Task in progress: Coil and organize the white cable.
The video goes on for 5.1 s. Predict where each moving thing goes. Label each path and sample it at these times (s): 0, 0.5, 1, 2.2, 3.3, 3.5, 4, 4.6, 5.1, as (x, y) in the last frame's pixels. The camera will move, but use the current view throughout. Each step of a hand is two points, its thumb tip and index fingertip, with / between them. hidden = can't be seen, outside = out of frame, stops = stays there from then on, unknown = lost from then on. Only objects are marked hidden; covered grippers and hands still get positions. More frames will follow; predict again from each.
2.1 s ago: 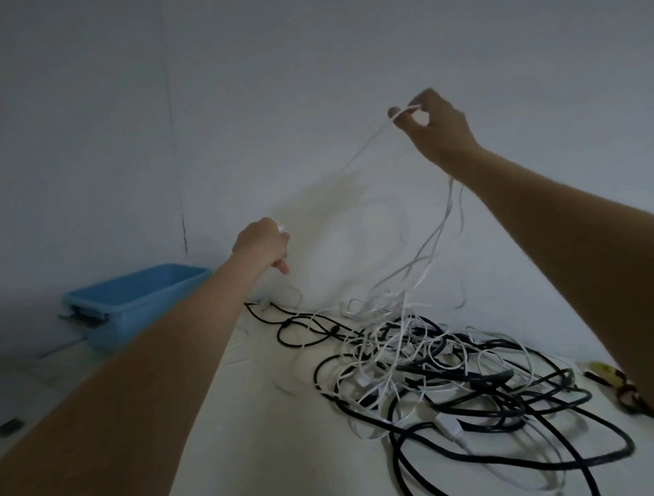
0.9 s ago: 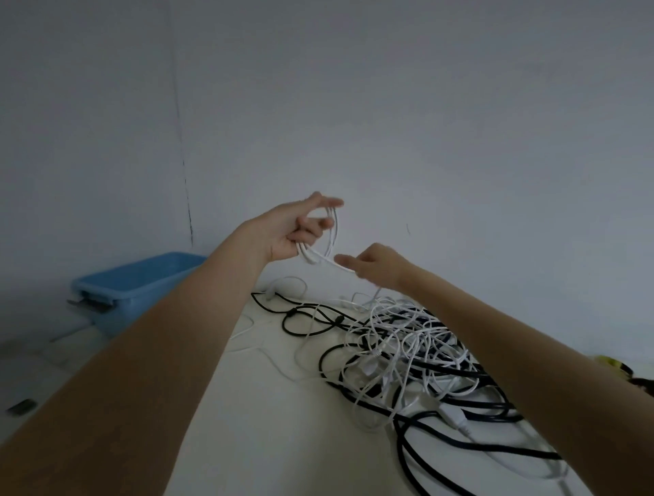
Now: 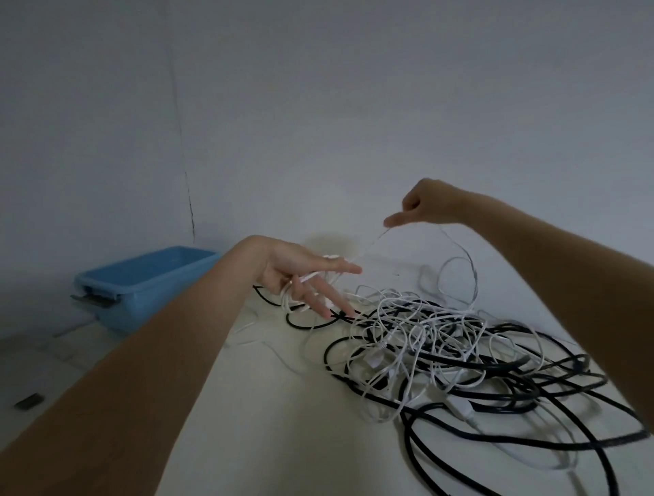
white power cable: (319, 278) (322, 269) (341, 277) (347, 261) (314, 279) (324, 280) (334, 279) (338, 260) (371, 252)
left hand: (353, 263)/(361, 272) (331, 228)/(343, 239) (356, 239)/(375, 255) (369, 215)/(394, 215) (346, 271)/(339, 261) (357, 284)/(373, 255) (359, 240)/(375, 265) (344, 202)/(350, 223) (372, 222)/(393, 271)
right hand: (382, 225)/(421, 217) (355, 201)/(363, 214) (373, 179)/(376, 196) (387, 258)/(422, 256) (334, 242)/(341, 245) (366, 255)/(370, 259) (374, 232)/(375, 243) (333, 252)/(335, 262) (370, 218)/(386, 215)

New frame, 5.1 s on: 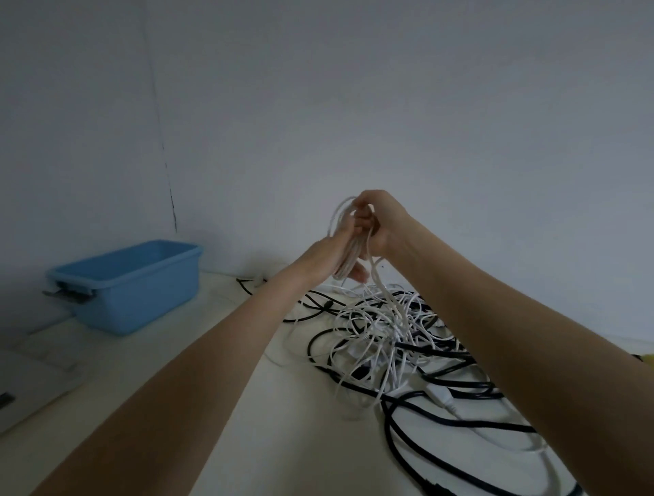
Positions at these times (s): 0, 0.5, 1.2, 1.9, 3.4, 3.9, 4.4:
white power cable: (352, 243) (362, 226) (320, 232) (294, 164) (313, 210) (322, 149) (326, 185)
left hand: (352, 212)/(374, 262) (373, 209)/(374, 242) (312, 198)/(318, 201) (318, 182)/(292, 187) (307, 160)/(296, 164) (264, 121)/(255, 119) (200, 139)/(213, 148)
right hand: (351, 209)/(367, 206) (355, 200)/(356, 213) (341, 240)/(333, 234) (408, 79)/(429, 94) (316, 219)/(322, 195) (345, 68)/(346, 92) (471, 193)/(463, 201)

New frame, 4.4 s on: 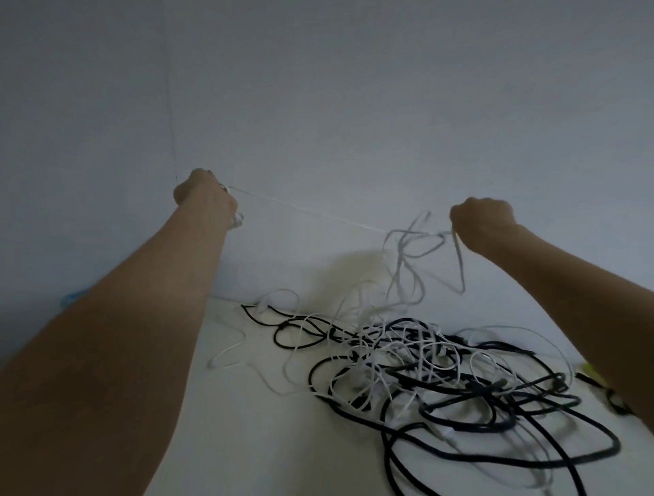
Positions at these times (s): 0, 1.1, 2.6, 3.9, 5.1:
white power cable: (327, 218) (293, 237) (270, 220) (289, 196) (257, 199)
left hand: (212, 178)/(223, 185) (275, 180)/(277, 196) (258, 168)/(273, 178) (259, 157)/(265, 164) (201, 167)/(211, 170)
right hand: (464, 226)/(457, 232) (339, 298)/(369, 312) (342, 319)/(348, 331) (352, 299)/(358, 284) (338, 250)/(335, 260)

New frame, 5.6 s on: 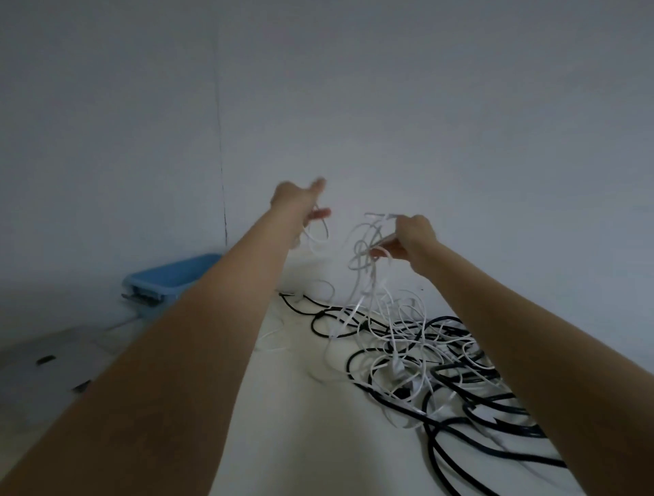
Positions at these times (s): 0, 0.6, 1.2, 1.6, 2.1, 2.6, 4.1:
white power cable: (322, 230) (347, 220) (341, 240) (361, 251) (324, 222) (308, 241) (330, 231)
left hand: (322, 180)/(306, 201) (347, 206)/(336, 204) (350, 234)/(337, 239) (381, 242)/(372, 243) (323, 188)/(304, 199) (316, 203)/(292, 207) (321, 185)/(338, 195)
right hand: (395, 226)/(388, 236) (359, 211)/(365, 217) (409, 226)/(407, 219) (384, 207)/(367, 196) (338, 269)/(333, 271) (436, 248)/(437, 228) (353, 261)/(355, 302)

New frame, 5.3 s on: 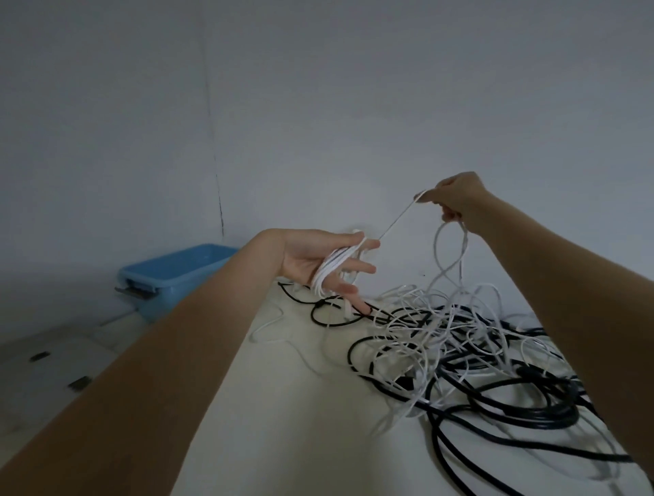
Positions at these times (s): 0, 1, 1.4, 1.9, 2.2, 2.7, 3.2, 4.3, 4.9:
white power cable: (337, 266) (329, 209) (370, 233) (350, 220) (332, 185) (308, 215) (296, 219) (323, 196) (335, 243)
left hand: (368, 237)/(384, 250) (311, 154)/(331, 159) (395, 245)/(384, 240) (363, 194)/(366, 197) (319, 158)/(324, 155) (292, 194)/(303, 203) (273, 217)/(284, 219) (324, 187)/(329, 203) (366, 206)/(361, 231)
right hand: (413, 200)/(435, 202) (367, 277)/(379, 276) (384, 229)/(382, 225) (380, 202)/(384, 204) (386, 206)/(395, 213) (470, 154)/(431, 184) (452, 187)/(466, 188) (413, 210)/(410, 238) (360, 242)/(362, 249)

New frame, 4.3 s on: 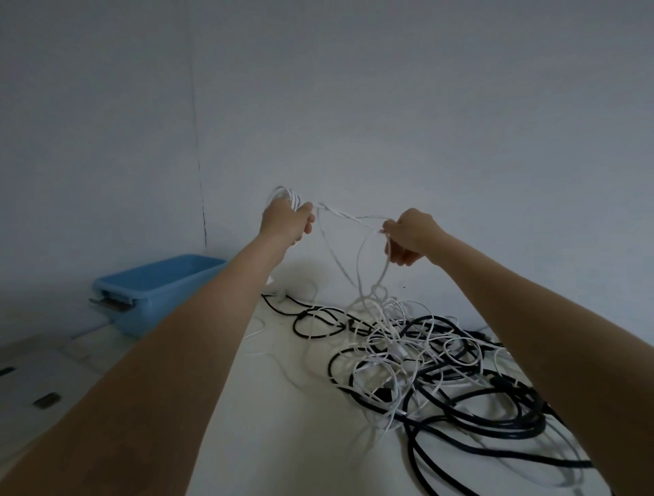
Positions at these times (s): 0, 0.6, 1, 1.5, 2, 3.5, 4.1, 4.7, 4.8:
white power cable: (305, 210) (316, 256) (302, 253) (316, 225) (320, 247) (310, 265) (317, 254) (333, 234) (336, 233)
left hand: (306, 202)/(310, 217) (346, 221)/(341, 244) (278, 228)/(276, 239) (310, 165)/(313, 179) (336, 193)/(332, 217) (329, 246)/(333, 249) (317, 232)/(324, 236) (334, 201)/(347, 209) (339, 198)/(352, 207)
right hand: (391, 225)/(389, 251) (340, 255)/(342, 262) (457, 218)/(452, 210) (321, 214)/(322, 246) (334, 263)/(374, 271) (368, 234)/(361, 242) (372, 244)/(370, 256) (344, 271)/(354, 288) (337, 276)/(343, 291)

